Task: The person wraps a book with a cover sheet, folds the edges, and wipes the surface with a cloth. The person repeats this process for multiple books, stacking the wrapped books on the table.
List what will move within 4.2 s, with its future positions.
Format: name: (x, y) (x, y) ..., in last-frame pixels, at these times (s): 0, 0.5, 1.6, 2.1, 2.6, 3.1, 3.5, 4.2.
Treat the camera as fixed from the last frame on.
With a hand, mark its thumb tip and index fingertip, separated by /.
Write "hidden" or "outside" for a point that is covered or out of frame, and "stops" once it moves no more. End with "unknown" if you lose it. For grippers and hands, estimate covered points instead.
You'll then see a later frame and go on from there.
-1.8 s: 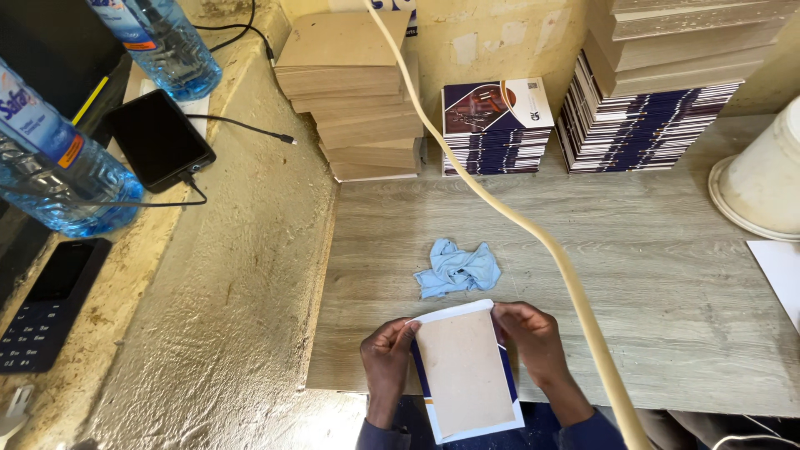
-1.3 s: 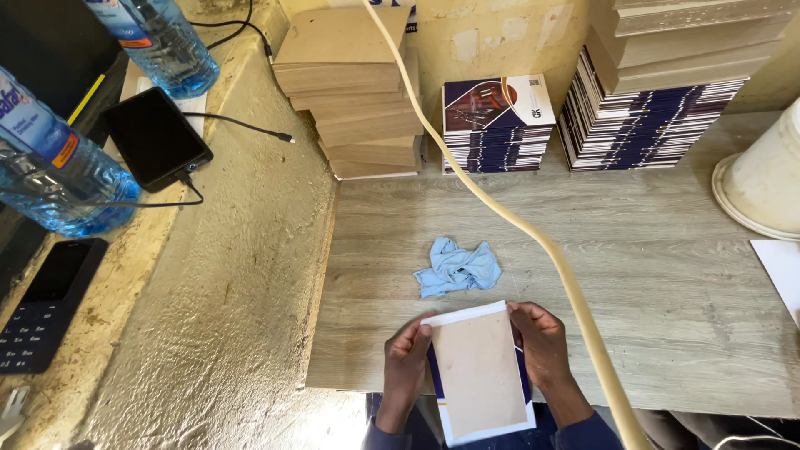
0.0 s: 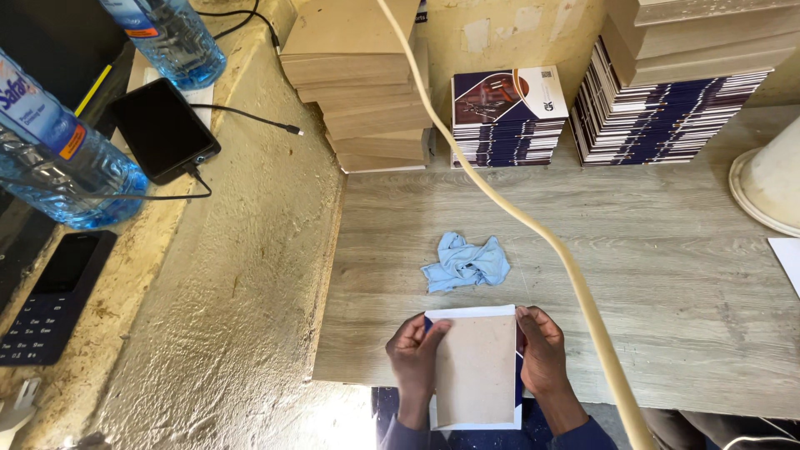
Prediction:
book cover board with navy wrap: (475, 369) (474, 371) (482, 373) (478, 397) (472, 364) (469, 367) stops
light blue cloth: (466, 264) (466, 264) (466, 264) (466, 264) (466, 264) (466, 264) (466, 264) (439, 288)
left hand: (445, 332)/(438, 325) (456, 344)/(449, 329) (437, 333)/(431, 359) (446, 347)/(434, 363) (434, 306)/(439, 304) (435, 332)/(438, 319) (449, 345)/(455, 308) (450, 343)/(452, 320)
right hand: (523, 320)/(522, 332) (522, 322)/(520, 326) (530, 322)/(527, 327) (518, 352)/(514, 365) (480, 331)/(485, 305) (478, 334)/(488, 325) (483, 324)/(484, 320) (478, 322)/(472, 328)

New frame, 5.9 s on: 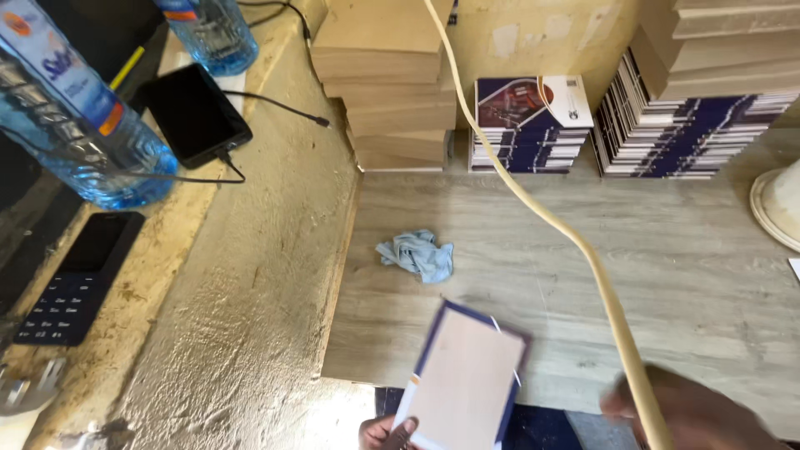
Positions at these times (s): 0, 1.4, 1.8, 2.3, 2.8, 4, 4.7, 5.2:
book cover board with navy wrap: (461, 379) (529, 286) (541, 101) (532, 99) stops
pinkish book cover board with wrap: hidden (707, 301) (707, 301) (707, 301) (693, 290) (495, 348) (492, 337) (499, 341)
left hand: (413, 422)/(421, 429) (437, 355)/(445, 346) (439, 345)/(443, 343) (592, 385)/(595, 372) (673, 362)/(676, 363) (445, 319)/(439, 311) (466, 328)/(475, 309) (480, 333)/(478, 314)
right hand: (654, 415)/(613, 391) (567, 293)/(558, 289) (531, 113)/(524, 129) (639, 281)/(633, 282) (767, 397)/(759, 375) (537, 311)/(535, 305) (486, 319)/(486, 322) (484, 322)/(503, 313)

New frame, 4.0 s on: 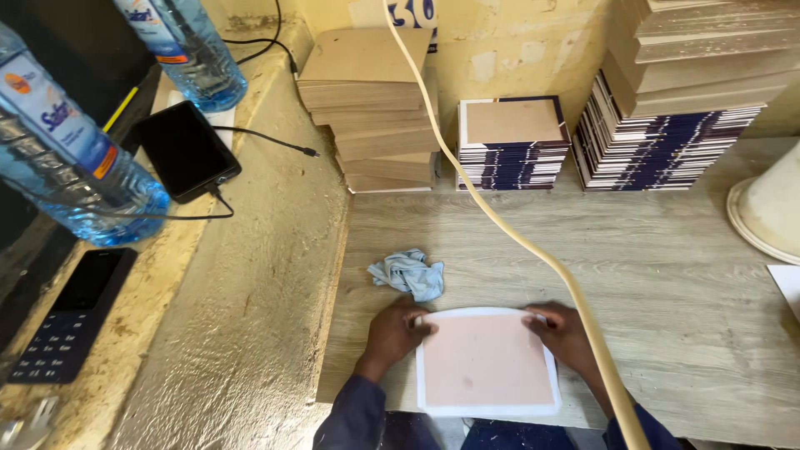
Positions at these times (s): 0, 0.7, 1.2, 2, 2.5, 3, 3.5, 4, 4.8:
pinkish book cover board with wrap: (485, 361) (481, 350) (487, 354) (487, 354) (489, 356) (492, 351) (491, 355) (493, 389) (511, 426)
light blue cloth: (409, 274) (409, 274) (409, 274) (409, 274) (413, 271) (451, 283) (407, 286) (405, 271) (405, 271)
left hand: (437, 335)/(431, 326) (457, 343)/(465, 323) (472, 347)/(469, 328) (474, 343)/(473, 306) (470, 343)/(471, 313) (469, 342)/(465, 325) (482, 347)/(473, 334) (491, 436)/(475, 433) (445, 402)/(438, 403)
right hand: (527, 323)/(525, 318) (478, 333)/(478, 336) (475, 336)/(493, 326) (493, 341)/(507, 315) (437, 291)/(421, 289) (483, 322)/(485, 326) (445, 315)/(429, 321) (528, 367)/(546, 370) (535, 390)/(558, 391)

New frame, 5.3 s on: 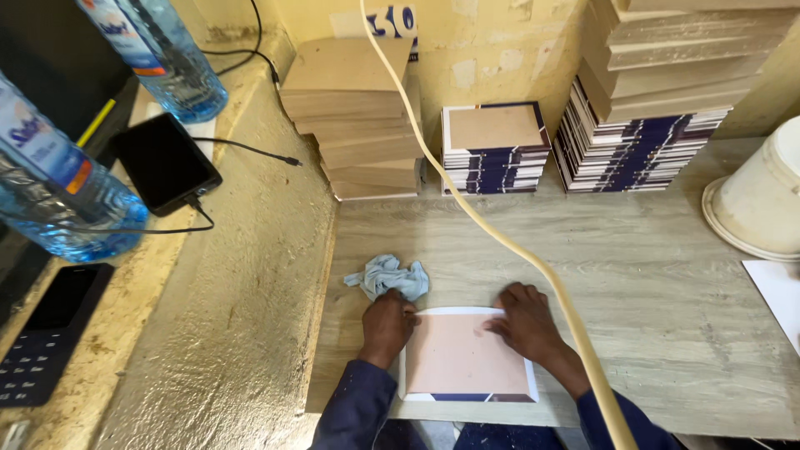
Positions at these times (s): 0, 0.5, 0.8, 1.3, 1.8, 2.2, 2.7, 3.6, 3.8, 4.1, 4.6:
pinkish book cover board with wrap: (466, 355) (465, 359) (467, 360) (468, 358) (467, 358) (467, 358) (469, 356) (481, 405) (483, 406) stops
light blue cloth: (390, 276) (390, 276) (390, 276) (390, 276) (464, 297) (467, 304) (385, 294) (394, 288) stops
left hand: (417, 323)/(413, 319) (445, 349)/(446, 323) (455, 352)/(456, 321) (451, 348)/(451, 311) (448, 343)/(444, 323) (449, 342)/(441, 322) (460, 347)/(451, 352) (421, 371)/(434, 362) (426, 375)/(435, 374) (430, 374)/(434, 372) (433, 361)/(432, 356)
right hand: (487, 333)/(500, 316) (456, 336)/(461, 340) (463, 350)/(461, 336) (476, 354)/(484, 344) (484, 333)/(488, 326) (489, 326)/(499, 332) (408, 321)/(405, 313) (507, 355)/(504, 336) (506, 354)/(500, 345) (503, 348)/(504, 346) (511, 342)/(508, 347)

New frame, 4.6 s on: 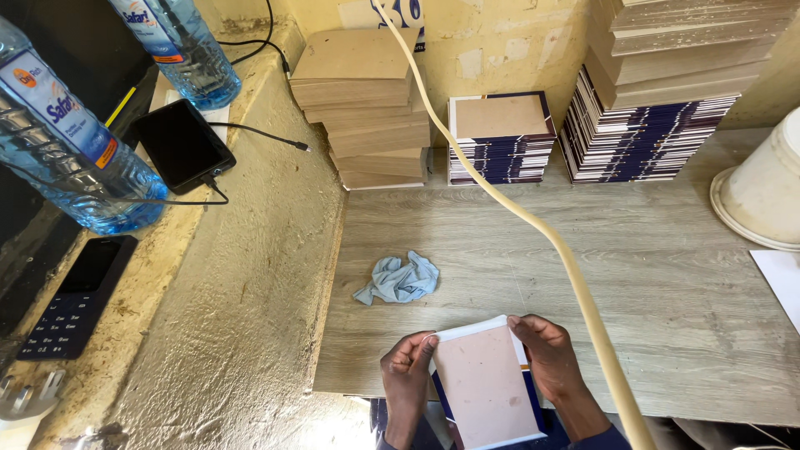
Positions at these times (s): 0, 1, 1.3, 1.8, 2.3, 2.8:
pinkish book cover board with wrap: (486, 385) (487, 380) (479, 392) (473, 367) (472, 373) (445, 380)
left hand: (436, 346)/(436, 342) (439, 338)/(451, 340) (446, 341)/(451, 347) (435, 306)/(439, 307) (440, 328)/(447, 315) (451, 346)/(450, 316)
right hand: (513, 330)/(510, 335) (533, 331)/(529, 334) (520, 343)/(509, 349) (481, 333)/(487, 308) (477, 338)/(483, 316) (462, 350)/(469, 356)

